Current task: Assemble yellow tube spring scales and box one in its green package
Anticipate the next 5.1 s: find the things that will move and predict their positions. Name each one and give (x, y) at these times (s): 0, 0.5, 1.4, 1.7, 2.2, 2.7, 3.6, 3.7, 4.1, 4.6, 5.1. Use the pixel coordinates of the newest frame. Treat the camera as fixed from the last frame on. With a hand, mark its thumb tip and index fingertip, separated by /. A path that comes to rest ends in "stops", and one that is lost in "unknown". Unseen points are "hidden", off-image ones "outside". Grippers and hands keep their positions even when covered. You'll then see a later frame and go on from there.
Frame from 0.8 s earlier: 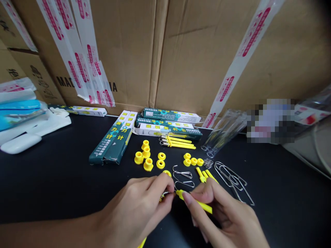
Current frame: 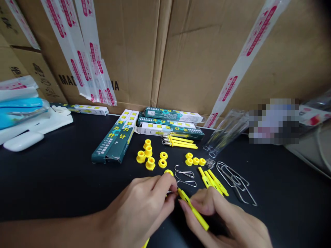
yellow rod with spring and hook: (146, 242) (146, 243) (160, 199) (159, 203) (161, 201) (162, 193) (175, 194) (173, 195) (163, 198) (161, 210) (148, 223)
yellow flat slotted stem: (194, 205) (191, 209) (187, 205) (184, 205) (188, 192) (188, 193) (192, 199) (191, 197) (191, 192) (199, 186) (190, 196)
left hand: (164, 196)/(173, 199) (164, 194)/(173, 197) (159, 193)/(162, 197) (156, 197)/(159, 201) (170, 199)/(167, 191) (177, 194)/(174, 203) (177, 184)/(167, 213) unknown

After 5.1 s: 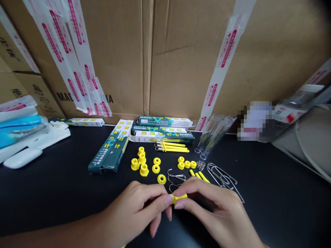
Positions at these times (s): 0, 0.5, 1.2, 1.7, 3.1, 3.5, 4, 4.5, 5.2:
yellow rod with spring and hook: (141, 227) (126, 243) (140, 222) (140, 225) (131, 231) (130, 233) (137, 225) (143, 218) (143, 221)
yellow flat slotted stem: (179, 198) (176, 194) (166, 178) (168, 181) (178, 171) (177, 176) (177, 174) (175, 171) (179, 177)
small metal coil spring: hidden hidden hidden hidden (184, 163) (183, 172) (182, 169) (179, 166) (182, 174)
left hand: (172, 196)/(168, 223) (173, 196)/(170, 218) (167, 182)/(170, 197) (170, 184)/(171, 201) (178, 173)/(181, 188) (181, 179)/(179, 197) (179, 175)/(175, 194) (178, 171)/(182, 185) (183, 176)/(185, 193)
right hand: (172, 200)/(173, 202) (190, 193)/(177, 186) (196, 166)/(201, 168) (202, 168)/(200, 172) (185, 165)/(184, 160) (182, 172)/(180, 166) (181, 173)/(178, 160) (214, 147)/(225, 147) (208, 144)/(217, 147)

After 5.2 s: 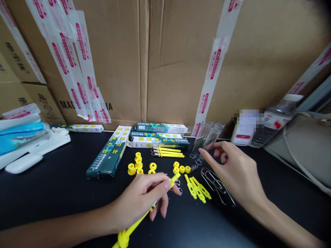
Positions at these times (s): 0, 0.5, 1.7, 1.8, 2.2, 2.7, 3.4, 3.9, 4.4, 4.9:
yellow rod with spring and hook: (138, 223) (137, 223) (161, 217) (160, 217) (162, 217) (165, 207) (171, 194) (163, 178) (164, 178) (161, 177)
yellow flat slotted stem: (172, 181) (173, 181) (165, 171) (161, 166) (158, 164) (161, 159) (170, 146) (145, 135) (148, 134) (135, 140)
clear plastic scale tube: (202, 141) (209, 154) (175, 150) (168, 144) (162, 139) (163, 143) (170, 167) (155, 159) (158, 160) (150, 159)
left hand: (175, 179)/(178, 197) (174, 181)/(177, 198) (175, 177)/(172, 178) (172, 171)/(169, 172) (171, 169)/(167, 167) (171, 170)/(170, 171) (186, 204)/(179, 208) (179, 188)/(176, 192) (176, 194)/(177, 199) (170, 190)/(177, 187)
right hand: (200, 149)/(209, 152) (204, 161)/(195, 152) (176, 178)/(174, 185) (171, 185)/(174, 205) outside (151, 231)/(164, 234) (160, 214)/(170, 215) (168, 204)/(171, 184) (169, 203)/(172, 181) (172, 195)/(171, 176)

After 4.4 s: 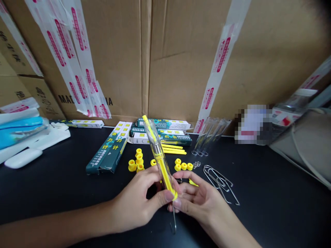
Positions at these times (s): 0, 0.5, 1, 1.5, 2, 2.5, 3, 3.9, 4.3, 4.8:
yellow rod with spring and hook: (165, 176) (162, 174) (169, 196) (170, 202) (171, 196) (169, 197) (174, 192) (154, 188) (159, 185) (153, 189)
yellow flat slotted stem: (149, 130) (135, 136) (182, 167) (203, 177) (186, 165) (172, 166) (198, 158) (201, 167) (206, 176) (207, 175)
clear plastic scale tube: (160, 157) (151, 156) (176, 178) (187, 189) (180, 179) (172, 179) (186, 176) (197, 169) (203, 176) (202, 176)
left hand: (178, 192)/(179, 197) (172, 188)/(179, 185) (163, 199)/(175, 210) (165, 206)/(176, 205) (171, 206)/(175, 204) (166, 205)/(170, 211) (176, 208)/(167, 208) (173, 192)/(171, 181) (168, 173)/(164, 187) (173, 194)/(167, 182)
right hand: (171, 201)/(174, 179) (175, 193)/(173, 173) (168, 212)/(171, 186) (169, 210)/(166, 196) (168, 198)/(166, 203) (165, 198)/(166, 211) (172, 193)/(170, 181) (190, 172)/(195, 161) (188, 178)/(195, 177) (190, 176)/(193, 171)

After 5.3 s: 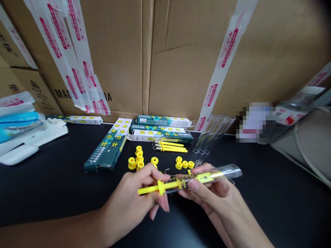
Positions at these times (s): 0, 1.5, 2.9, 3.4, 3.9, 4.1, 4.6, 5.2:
yellow rod with spring and hook: (153, 189) (136, 194) (121, 158) (128, 163) (128, 162) (129, 165) (131, 169) (121, 179)
yellow flat slotted stem: (208, 177) (185, 187) (147, 143) (150, 148) (150, 148) (151, 149) (155, 158) (162, 166)
clear plastic scale tube: (203, 178) (157, 191) (132, 151) (137, 157) (137, 156) (138, 158) (140, 164) (142, 174)
yellow flanged end cap: (140, 168) (140, 168) (140, 168) (140, 168) (140, 168) (140, 168) (158, 167) (185, 166)
left hand: (164, 192)/(162, 187) (157, 194)/(158, 189) (121, 155)/(126, 154) (132, 161)/(133, 161) (127, 160)/(133, 159) (128, 160)/(134, 158) (134, 166)/(138, 165) (142, 177)/(145, 172)
right hand: (188, 179)/(191, 175) (184, 188)/(195, 185) (181, 186)/(176, 184) unknown

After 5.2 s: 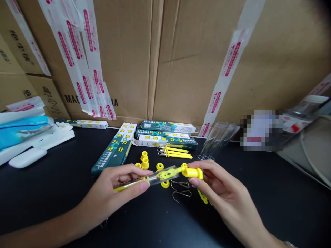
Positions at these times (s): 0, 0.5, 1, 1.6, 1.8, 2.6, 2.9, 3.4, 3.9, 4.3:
yellow rod with spring and hook: (129, 185) (131, 191) (131, 190) (131, 192) (131, 192) (130, 195) (130, 195) (131, 198) stops
yellow flat slotted stem: (170, 173) (172, 183) (171, 182) (171, 185) (171, 186) (172, 187) (171, 188) (172, 193) (172, 192) (172, 190)
clear plastic scale tube: (150, 180) (150, 187) (150, 186) (150, 188) (150, 189) (151, 191) (151, 192) stops
yellow flanged end cap: (193, 173) (193, 180) (192, 178) (191, 181) (190, 183) (188, 185) (187, 186) (186, 190) (186, 191) (188, 188)
left hand: (150, 183)/(153, 178) (149, 192)/(152, 185) (147, 191)/(150, 185) (145, 192)/(154, 187) (145, 192)/(156, 186) (146, 193)/(154, 187) (147, 195)/(154, 189) (147, 198)/(155, 193) (147, 197)/(146, 204) (149, 195)/(152, 196)
right hand: (190, 178)/(187, 171) (191, 184)/(191, 174) (189, 181)/(190, 173) (191, 178)/(187, 177) (191, 180)/(186, 178) (185, 192)/(187, 179) (185, 193)/(186, 182) (183, 196)/(183, 185) (183, 196)/(190, 195) (186, 193)/(188, 184)

